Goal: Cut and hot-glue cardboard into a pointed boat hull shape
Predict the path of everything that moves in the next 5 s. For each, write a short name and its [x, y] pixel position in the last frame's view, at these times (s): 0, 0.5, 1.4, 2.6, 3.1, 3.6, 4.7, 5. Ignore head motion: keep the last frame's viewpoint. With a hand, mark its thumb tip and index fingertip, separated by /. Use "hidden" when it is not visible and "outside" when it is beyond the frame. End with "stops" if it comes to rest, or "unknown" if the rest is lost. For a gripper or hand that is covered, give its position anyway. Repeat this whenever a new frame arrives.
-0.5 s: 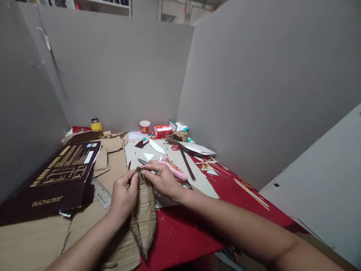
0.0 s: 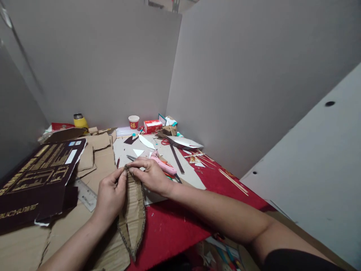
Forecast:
brown cardboard boat hull: [132, 214] [132, 212] [131, 211] [130, 216] [130, 216] [134, 194] [130, 213] [130, 214]
left hand: [127, 172]/[131, 166] [127, 170]/[132, 165] [128, 172]/[130, 169] [132, 173]/[136, 174] [134, 173]/[135, 174] [121, 166]/[115, 168] [133, 174]/[130, 174] [136, 180]/[135, 180]
right hand: [130, 169]/[122, 170] [130, 170]/[123, 166] [129, 169]/[124, 169] [129, 171]/[125, 171] [131, 170]/[131, 173] [135, 158]/[136, 161] [133, 166]/[134, 171] [133, 168]/[134, 172]

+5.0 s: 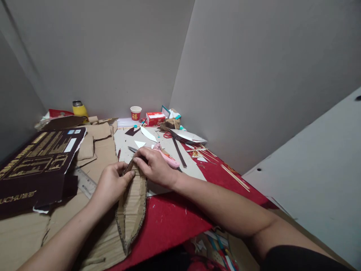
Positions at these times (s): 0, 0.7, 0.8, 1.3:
left hand: [139, 172]/[137, 172] [138, 168]/[141, 172] [140, 168]/[142, 172] [132, 155]/[143, 162]

